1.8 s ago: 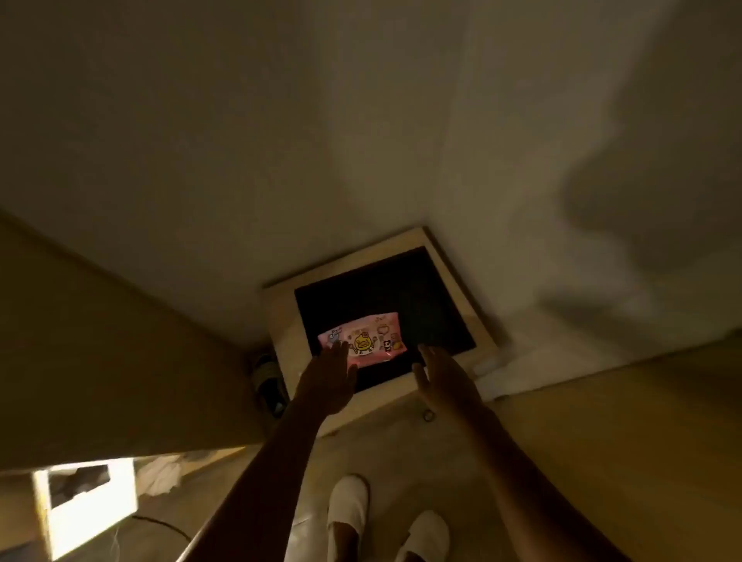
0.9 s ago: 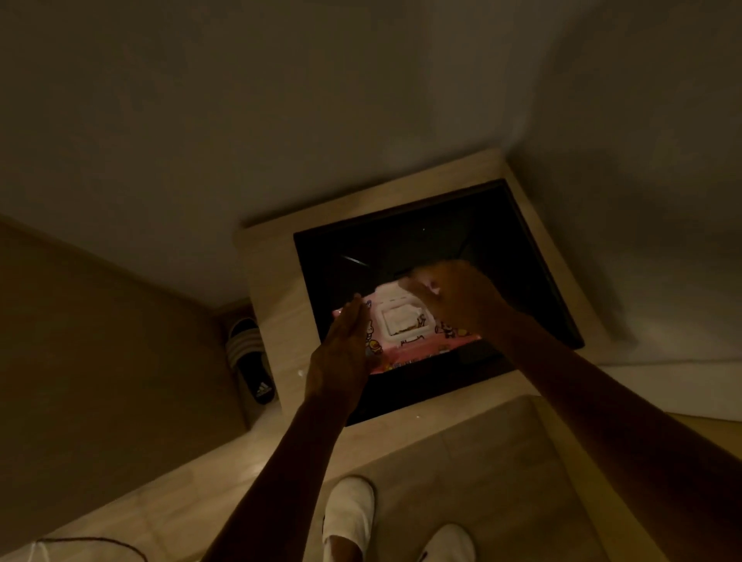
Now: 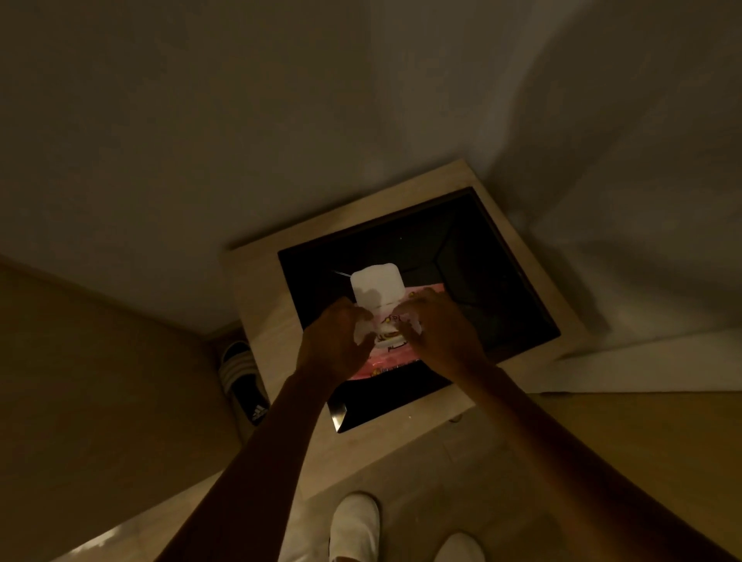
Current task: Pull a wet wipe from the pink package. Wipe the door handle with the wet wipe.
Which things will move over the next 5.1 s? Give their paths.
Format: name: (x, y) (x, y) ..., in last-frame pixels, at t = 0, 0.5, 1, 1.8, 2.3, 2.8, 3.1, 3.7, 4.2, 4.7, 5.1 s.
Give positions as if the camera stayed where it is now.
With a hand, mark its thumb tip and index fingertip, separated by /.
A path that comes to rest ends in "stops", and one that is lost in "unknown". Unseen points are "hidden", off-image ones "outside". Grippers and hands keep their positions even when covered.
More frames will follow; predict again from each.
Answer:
pink wet wipe package: (388, 333) (394, 336) (404, 340) (393, 359) (393, 359) hidden hidden hidden hidden hidden hidden
left hand: (375, 332)/(366, 310) (391, 337)/(378, 313) (396, 340)/(378, 314) unknown
right hand: (397, 322)/(396, 310) (391, 332)/(391, 328) (429, 312)/(441, 314) unknown

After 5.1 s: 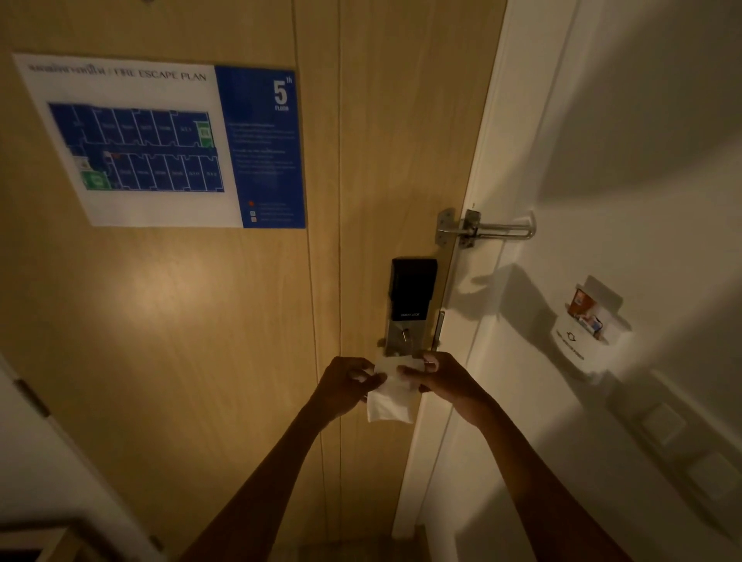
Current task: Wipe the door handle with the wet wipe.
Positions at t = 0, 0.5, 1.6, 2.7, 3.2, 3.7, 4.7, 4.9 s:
white wet wipe: (393, 388) (397, 418) (418, 372) (397, 379) (408, 380) (403, 389) (370, 389) (372, 388)
left hand: (383, 375)/(379, 375) (389, 403)/(387, 399) (351, 384)/(346, 370) (351, 383)/(347, 377) stops
right hand: (397, 369)/(399, 359) (402, 403)/(398, 396) (418, 365)/(419, 358) (396, 381)/(396, 367) (409, 409)/(398, 388) (401, 376)/(404, 368) (360, 380)/(358, 369) (365, 387)/(362, 376)

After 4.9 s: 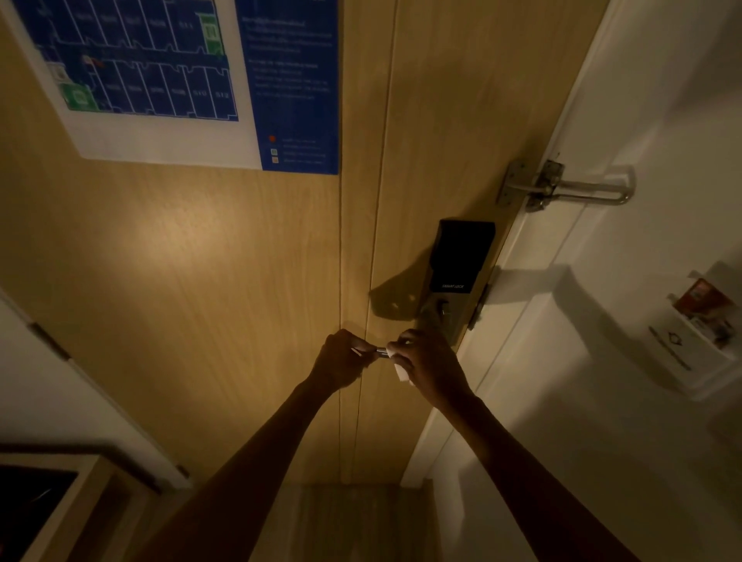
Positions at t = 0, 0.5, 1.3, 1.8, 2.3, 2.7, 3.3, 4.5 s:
white wet wipe: (401, 363) (416, 362) (438, 360) (438, 357) (417, 359) (401, 359) (390, 362) (386, 364)
right hand: (394, 361)/(391, 349) (417, 373)/(413, 350) (440, 372)/(432, 345) (444, 378)/(435, 345) (424, 373)/(420, 347) (410, 376)/(405, 348) (398, 370)/(399, 352) (383, 359)/(383, 351)

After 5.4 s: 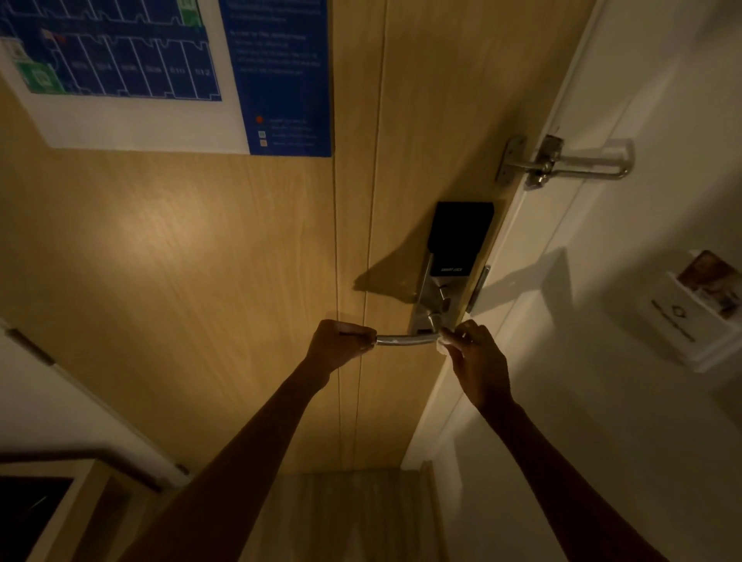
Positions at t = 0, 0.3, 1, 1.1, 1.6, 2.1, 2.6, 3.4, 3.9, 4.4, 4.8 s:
white wet wipe: (444, 342) (459, 335) (440, 340) (432, 344) (384, 348) (453, 351) (438, 360) (439, 363) (434, 352) (433, 347) (401, 350)
right hand: (444, 349)/(443, 329) (455, 329)/(460, 323) (428, 342)/(435, 332) (421, 344)/(425, 332) (381, 360)/(376, 346) (457, 342)/(459, 338) (445, 359)/(451, 350) (441, 371)/(444, 362) (440, 354)/(439, 350) (452, 350)/(447, 341) (409, 353)/(410, 347)

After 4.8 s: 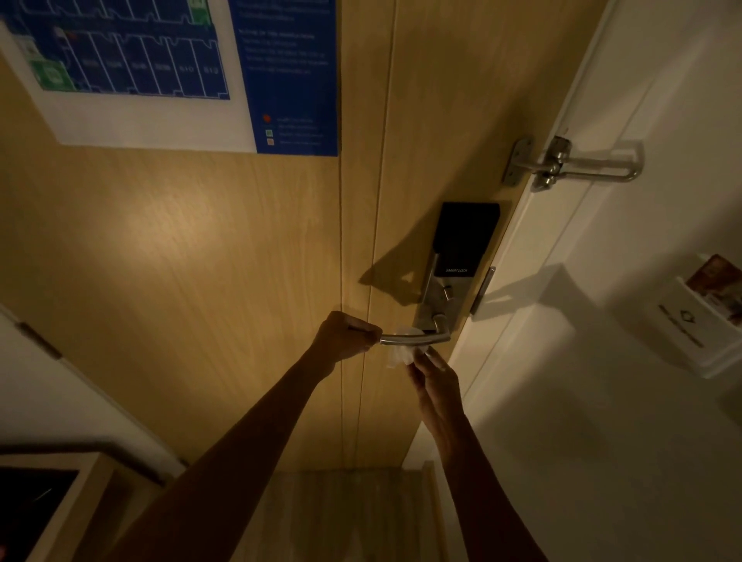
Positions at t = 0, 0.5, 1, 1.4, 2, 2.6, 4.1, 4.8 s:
white wet wipe: (405, 350) (389, 353) (389, 355) (384, 353) (393, 349) (433, 350) (437, 337) (397, 343)
right hand: (412, 353)/(413, 347) (397, 353)/(399, 343) (396, 361)/(392, 351) (390, 360)/(387, 350) (406, 358)/(400, 353) (446, 350)/(448, 344) (433, 337)/(433, 328) (399, 344)/(399, 331)

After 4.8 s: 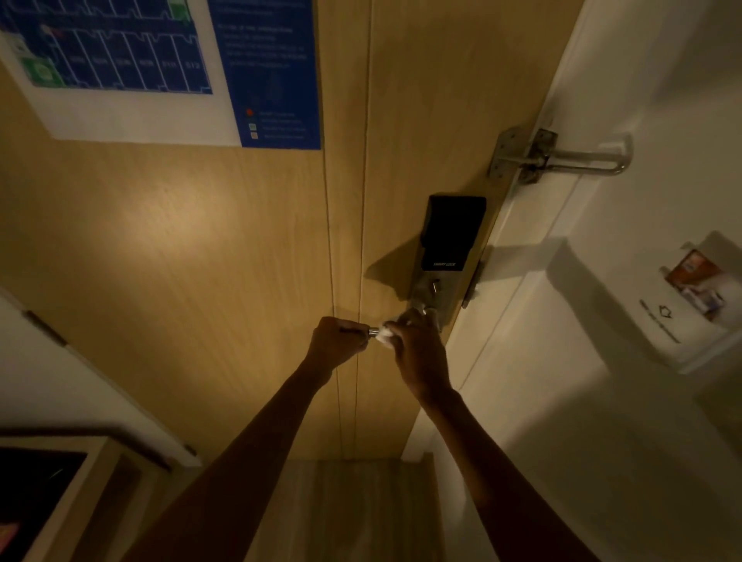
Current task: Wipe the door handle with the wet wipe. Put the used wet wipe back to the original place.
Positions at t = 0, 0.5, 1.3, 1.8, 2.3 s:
white wet wipe: (386, 336) (432, 347) (346, 365) (15, 462) outside
left hand: (364, 337)/(373, 331) (367, 337)/(373, 332) (274, 366)/(280, 360) outside outside
right hand: (388, 337)/(388, 324) (434, 339)/(437, 339) (351, 358)/(353, 348) (17, 454)/(16, 453) outside

